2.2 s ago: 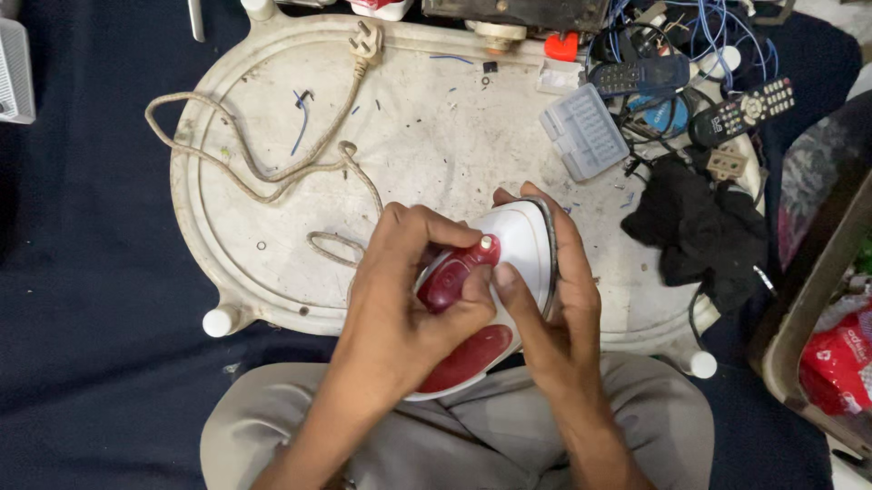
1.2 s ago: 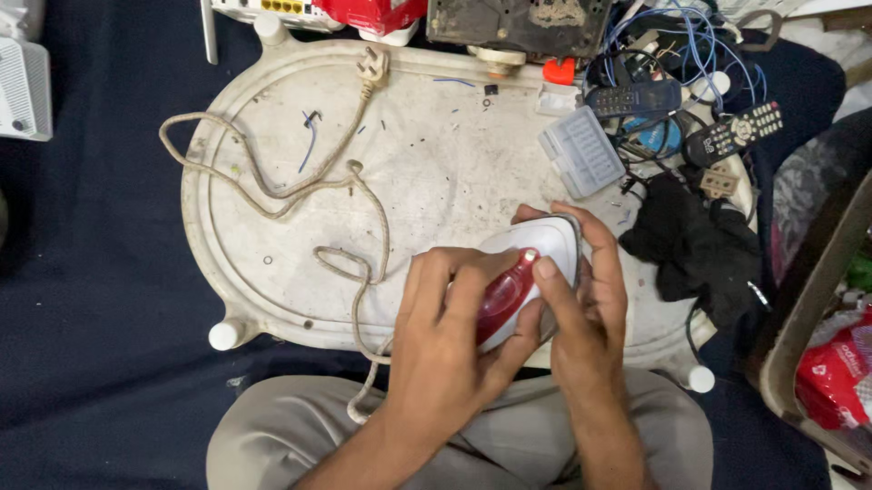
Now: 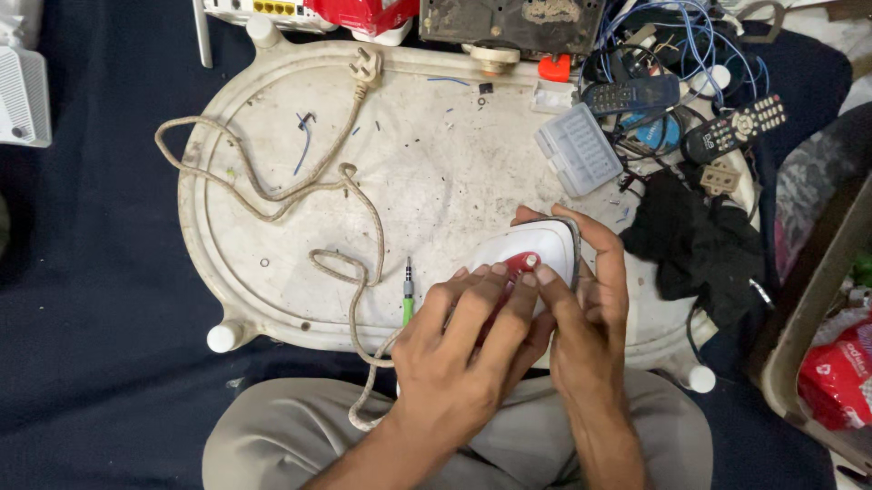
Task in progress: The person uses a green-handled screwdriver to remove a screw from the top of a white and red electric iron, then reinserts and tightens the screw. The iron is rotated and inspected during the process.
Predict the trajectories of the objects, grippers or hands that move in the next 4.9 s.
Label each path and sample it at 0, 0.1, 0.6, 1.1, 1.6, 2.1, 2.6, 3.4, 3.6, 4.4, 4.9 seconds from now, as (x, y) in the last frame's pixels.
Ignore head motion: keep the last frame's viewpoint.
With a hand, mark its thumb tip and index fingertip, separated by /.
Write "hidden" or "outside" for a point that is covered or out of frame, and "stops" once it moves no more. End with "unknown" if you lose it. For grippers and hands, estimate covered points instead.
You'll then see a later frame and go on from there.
white and red electric iron: (501, 297) (500, 297) (501, 299) (493, 318) (495, 337) (502, 353) (514, 327) (487, 306) (487, 306) (478, 306) (475, 308)
left hand: (539, 313)/(526, 286) (538, 313)/(528, 286) (543, 336)/(506, 281) (525, 330)/(502, 236) (528, 348)/(513, 248) (546, 354)/(511, 268) (550, 351)/(527, 245) (507, 310)/(496, 229) (512, 308)/(498, 230) (497, 303)/(479, 230) (502, 308)/(490, 226)
right hand: (535, 270)/(561, 214) (535, 271)/(561, 214) (528, 279)/(556, 209) (539, 304)/(555, 217) (547, 301)/(544, 230) (545, 300)/(533, 248) (560, 300)/(569, 228) (520, 308)/(529, 215) (526, 296)/(531, 212) (512, 296)/(510, 213) (516, 304)/(514, 215)

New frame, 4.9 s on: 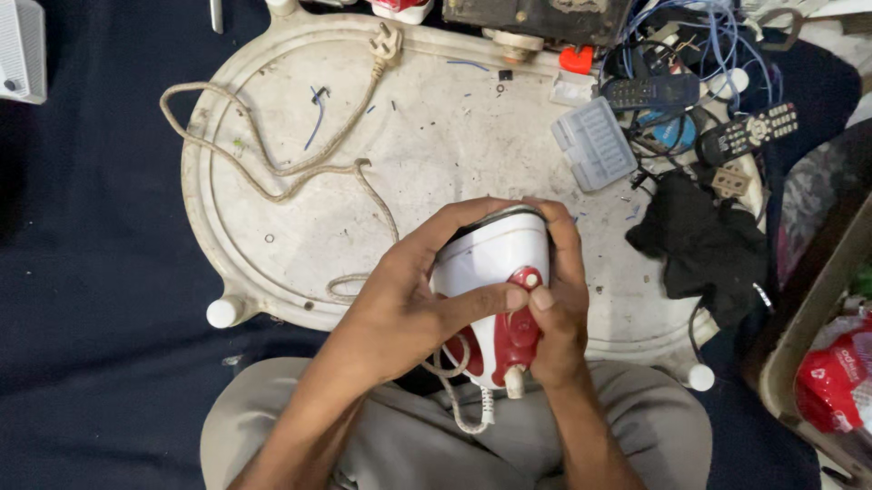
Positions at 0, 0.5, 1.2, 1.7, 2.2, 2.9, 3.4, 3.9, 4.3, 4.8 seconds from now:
white and red electric iron: (492, 294) (488, 292) (498, 289) (523, 288) (532, 289) (523, 293) (519, 290) (520, 289) (509, 303) (508, 305)
left hand: (523, 296)/(515, 210) (515, 298)/(511, 214) (522, 304)/(512, 199) (564, 325)/(540, 181) (589, 335)/(545, 271) (573, 321)/(505, 226) (555, 309)/(510, 216) (550, 292)/(534, 206) (533, 316)/(545, 214) (530, 313)/(549, 221)
right hand: (536, 292)/(534, 201) (528, 292)/(537, 202) (530, 295)/(546, 195) (585, 281)/(580, 187) (615, 283)/(585, 203) (597, 284)/(584, 216) (585, 281)/(587, 207) (575, 269)/(583, 200) (553, 293)/(578, 222) (545, 294)/(578, 228)

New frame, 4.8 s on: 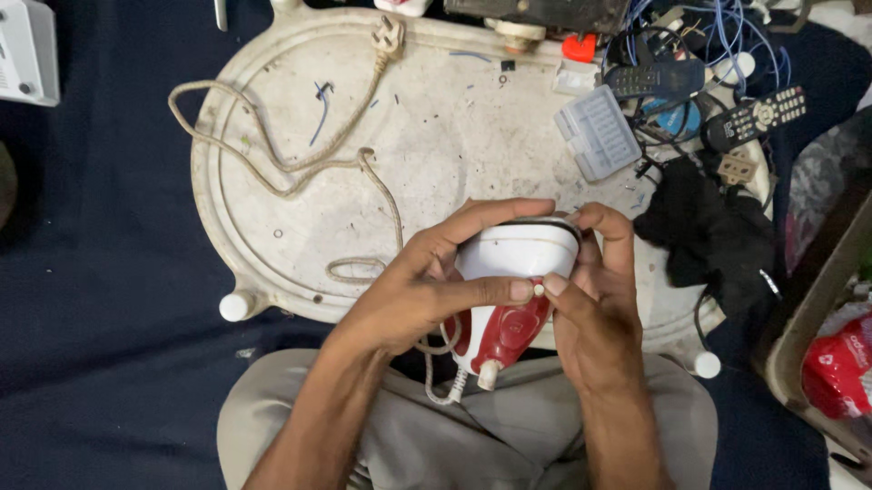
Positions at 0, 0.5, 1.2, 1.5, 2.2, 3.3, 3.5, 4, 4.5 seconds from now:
white and red electric iron: (508, 291) (512, 287) (506, 255) (504, 246) (510, 239) (529, 257) (518, 260) (503, 253) (499, 250)
left hand: (530, 298)/(549, 206) (537, 290)/(544, 206) (515, 230)/(498, 142) (527, 252)/(498, 138) (526, 182)/(503, 147) (522, 239)/(510, 164) (511, 251)/(493, 177) (490, 222)/(474, 188) (485, 223)/(469, 197)
right hand: (545, 280)/(579, 214) (558, 276)/(576, 206) (554, 227)/(548, 166) (553, 236)/(554, 169) (559, 204)/(565, 158) (597, 220)/(578, 176) (567, 210)/(556, 177) (559, 206)/(527, 190) (510, 257)/(528, 185)

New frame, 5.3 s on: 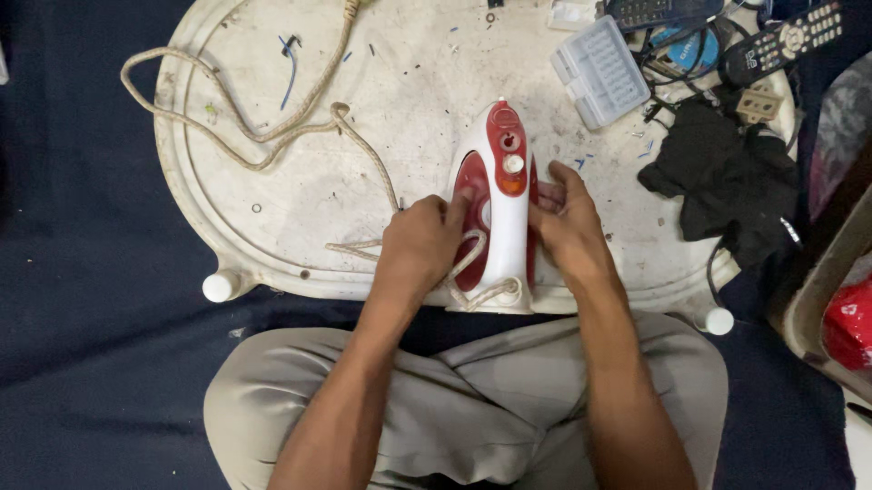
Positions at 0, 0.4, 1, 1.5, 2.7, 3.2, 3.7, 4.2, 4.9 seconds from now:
white and red electric iron: (496, 212) (495, 209) (486, 144) (504, 130) (278, 48) (305, 70) (305, 85) (233, 57) (262, 58)
green-handled screwdriver: (413, 292) (413, 292) (413, 292) hidden (484, 216) (485, 215) (490, 213) (496, 211) (539, 222)
left hand: (469, 187)/(448, 218) (540, 243)/(489, 212) (453, 155)/(473, 126) (533, 216)/(455, 126) (312, 103)/(225, 55) (317, 78)/(138, 56) (384, 123)/(377, 59) (304, 93)/(323, 44) (421, 135)/(404, 86)
right hand: (517, 199)/(550, 163) (521, 192)/(536, 173) (530, 186)/(517, 135) (548, 169)/(536, 133) (492, 213)/(495, 180) (491, 213)/(494, 180) (489, 211)/(495, 178) (492, 208)/(499, 176) (529, 175)/(521, 149)

